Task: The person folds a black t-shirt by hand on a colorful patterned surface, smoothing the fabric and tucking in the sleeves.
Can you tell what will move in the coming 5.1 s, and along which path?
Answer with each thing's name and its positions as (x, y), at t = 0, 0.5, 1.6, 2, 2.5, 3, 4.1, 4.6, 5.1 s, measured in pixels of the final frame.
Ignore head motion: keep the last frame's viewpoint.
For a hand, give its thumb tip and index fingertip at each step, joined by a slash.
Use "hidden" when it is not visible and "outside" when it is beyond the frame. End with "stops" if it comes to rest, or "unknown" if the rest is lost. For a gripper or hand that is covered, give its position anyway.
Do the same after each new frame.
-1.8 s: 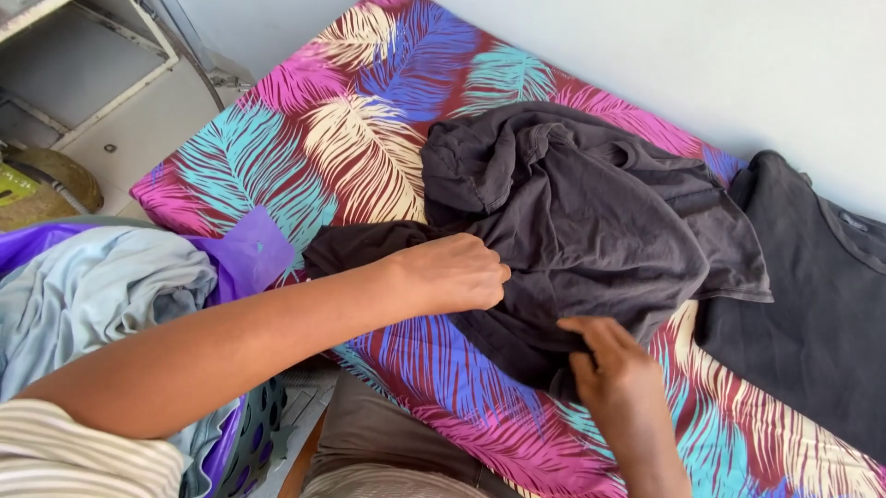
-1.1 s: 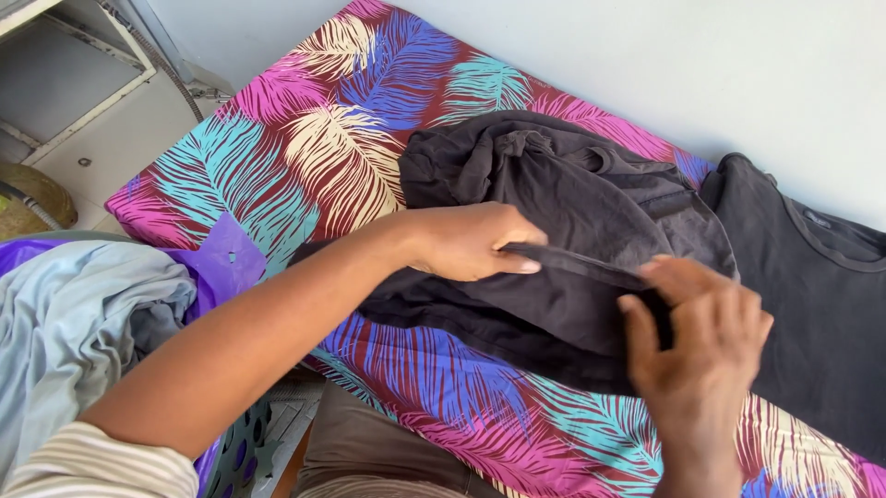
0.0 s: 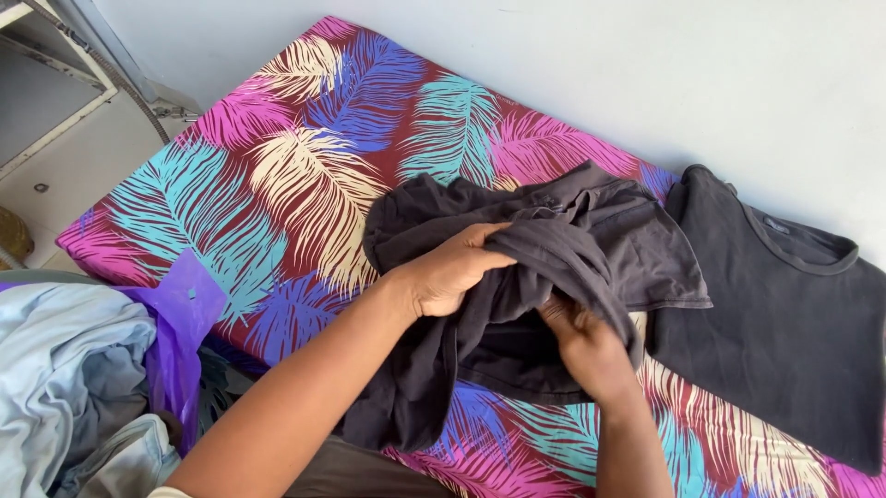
crumpled black t-shirt: (519, 284) (502, 283) (498, 285) (490, 261) (493, 261) (491, 275) (510, 282) (501, 286) (509, 268)
left hand: (524, 260)/(551, 236) (446, 170)/(455, 147) (498, 204)/(509, 113) (498, 162)/(506, 114) (486, 187)/(506, 135) (523, 224)/(545, 194) (508, 257)/(514, 218) (519, 247)/(511, 230) (526, 237)/(558, 226)
right hand: (539, 292)/(552, 271) (530, 289)/(550, 264) (568, 236)/(570, 189) (568, 193)/(556, 168) (577, 204)/(578, 204) (590, 173)/(588, 182) (601, 200)/(592, 186) (556, 261)/(544, 237) (575, 200)/(595, 198)

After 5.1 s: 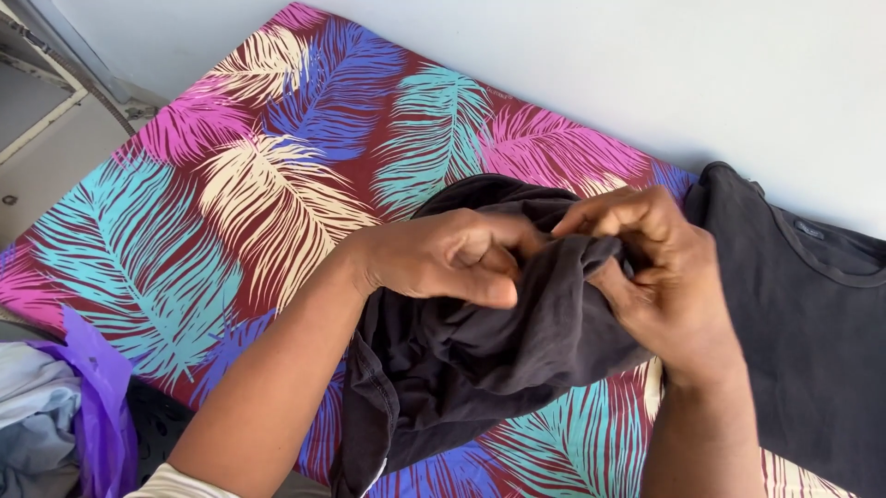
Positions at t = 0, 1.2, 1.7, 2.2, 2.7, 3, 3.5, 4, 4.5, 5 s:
crumpled black t-shirt: (491, 332) (457, 330) (490, 316) (476, 330) (478, 327) (484, 310) (476, 293) (441, 310) (445, 308) (469, 315)
left hand: (512, 297)/(553, 273) (515, 194)/(506, 214) (512, 209)/(484, 222) (505, 280)/(517, 257) (494, 238)/(466, 215) (493, 268)/(522, 215) (441, 156)/(463, 152) (456, 146)/(419, 179) (453, 141)/(407, 172) (525, 233)/(547, 236)
right hand: (574, 242)/(601, 241) (502, 224)/(509, 232) (776, 158)/(745, 180) (569, 287)/(541, 269) (497, 289)/(503, 226) (580, 215)/(575, 204) (651, 204)/(608, 196) (482, 339)/(493, 234) (497, 253)/(494, 237) (567, 204)/(578, 208)

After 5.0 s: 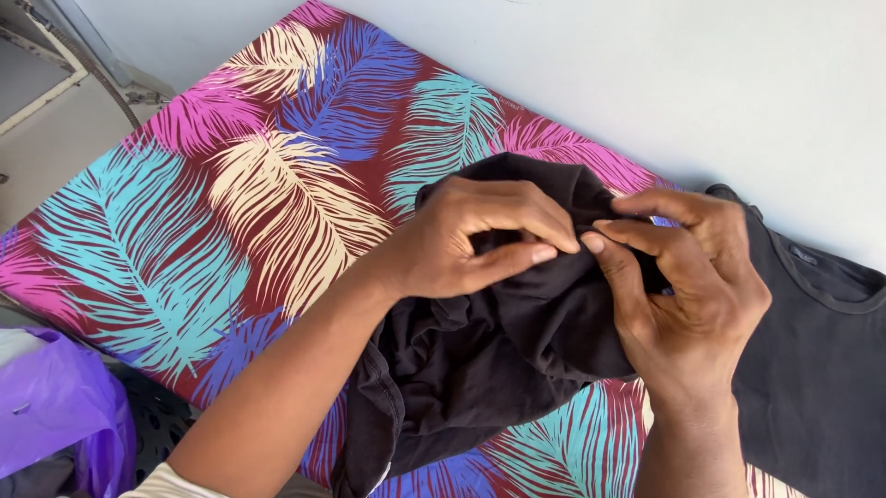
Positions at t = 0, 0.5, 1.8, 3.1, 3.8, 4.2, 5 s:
crumpled black t-shirt: (491, 325) (473, 335) (518, 285) (540, 268) (501, 268) (504, 257) (497, 231)
left hand: (555, 249)/(574, 253) (527, 306)/(527, 303) (434, 129)/(411, 128) (434, 369)/(493, 291) (372, 297)/(337, 296) (250, 171)/(272, 192) (552, 295)/(545, 237)
right hand: (592, 222)/(604, 226) (591, 255)/(592, 257) (746, 203)/(706, 225) (736, 45)/outside (582, 346)/(591, 337) (645, 293)/(655, 269) (574, 271)/(629, 282)

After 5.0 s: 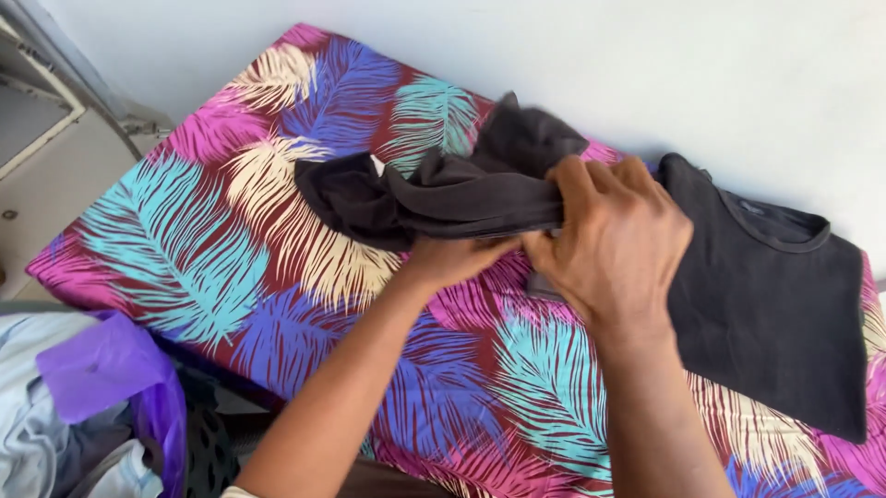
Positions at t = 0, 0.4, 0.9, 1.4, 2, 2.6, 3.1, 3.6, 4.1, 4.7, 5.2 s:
crumpled black t-shirt: (471, 187) (474, 199) (441, 214) (442, 240) (431, 241) (443, 249) (443, 253) (471, 243) (455, 237) stops
left hand: (523, 240)/(515, 198) (494, 231)/(463, 157) (480, 247)/(456, 186) (425, 276)/(415, 233) (410, 292)/(408, 259) (405, 300)/(410, 277) (420, 294)/(430, 274) (372, 241)/(370, 251) (434, 233)/(442, 239) (470, 234)/(472, 234) (501, 267)/(490, 263)
right hand: (528, 200)/(570, 205) (584, 195)/(552, 180) (445, 375)/(428, 289) (548, 246)/(543, 204) (519, 252)/(525, 251) (530, 247)/(512, 242) (553, 235)/(578, 208) (580, 240)/(596, 178) (488, 264)/(514, 259) (494, 314)/(499, 250) (514, 294)/(527, 258)

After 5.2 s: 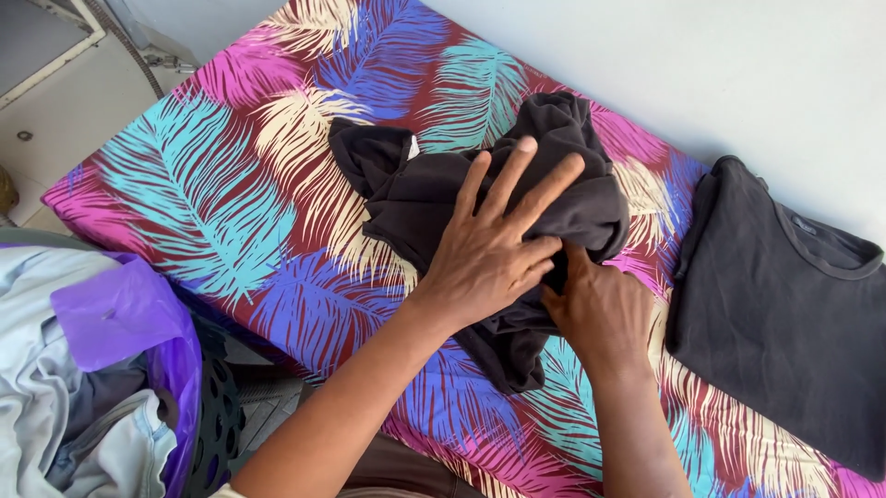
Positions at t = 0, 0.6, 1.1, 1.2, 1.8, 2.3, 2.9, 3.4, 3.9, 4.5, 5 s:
crumpled black t-shirt: (491, 221) (493, 221) (510, 241) (494, 236) (485, 238) (468, 232) (479, 227) (494, 231) (513, 195) (484, 192) (543, 222)
left hand: (547, 258)/(538, 253) (559, 239)/(573, 239) (528, 169)/(559, 185) (466, 127)/(471, 126) (465, 282)/(460, 200) (371, 102)/(363, 109) (522, 270)/(540, 161) (425, 76)/(437, 84) (556, 227)/(543, 196) (454, 281)/(459, 280) (378, 216)/(394, 195)
right hand: (550, 286)/(569, 250) (590, 241)/(599, 232) (591, 243)/(574, 191) (533, 261)/(547, 205) (577, 238)/(558, 209) (601, 237)/(589, 213) (594, 208)/(590, 193) (669, 262)/(650, 240) (773, 75)/(748, 71) (516, 349)/(508, 324) (870, 302)/(804, 293)

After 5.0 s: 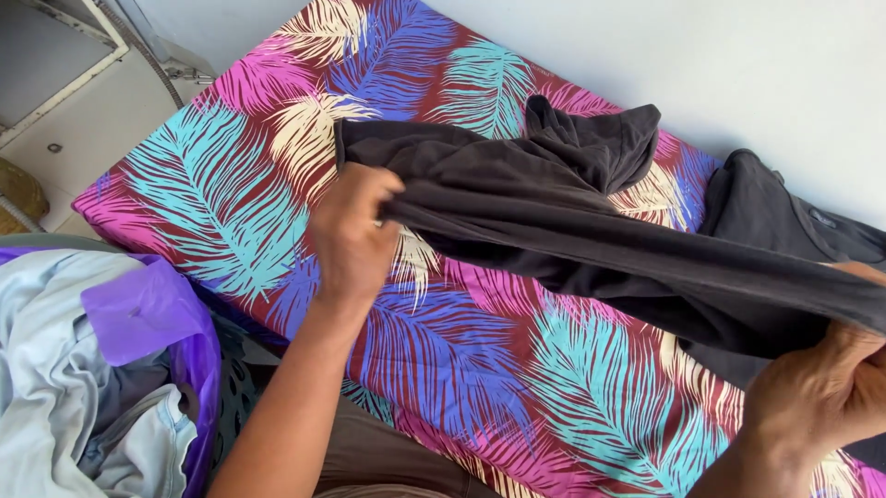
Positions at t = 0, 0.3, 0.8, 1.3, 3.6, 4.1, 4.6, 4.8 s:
crumpled black t-shirt: (547, 214) (510, 219) (531, 206) (578, 223) (595, 112) (544, 200) (555, 170) (523, 272)
left hand: (387, 212)/(401, 192) (412, 191)/(435, 184) (546, 285)/(541, 224) (398, 159)/(417, 157) unknown
right hand: (879, 287)/(813, 281) (680, 312)/(704, 243) (651, 195)/(637, 165) unknown

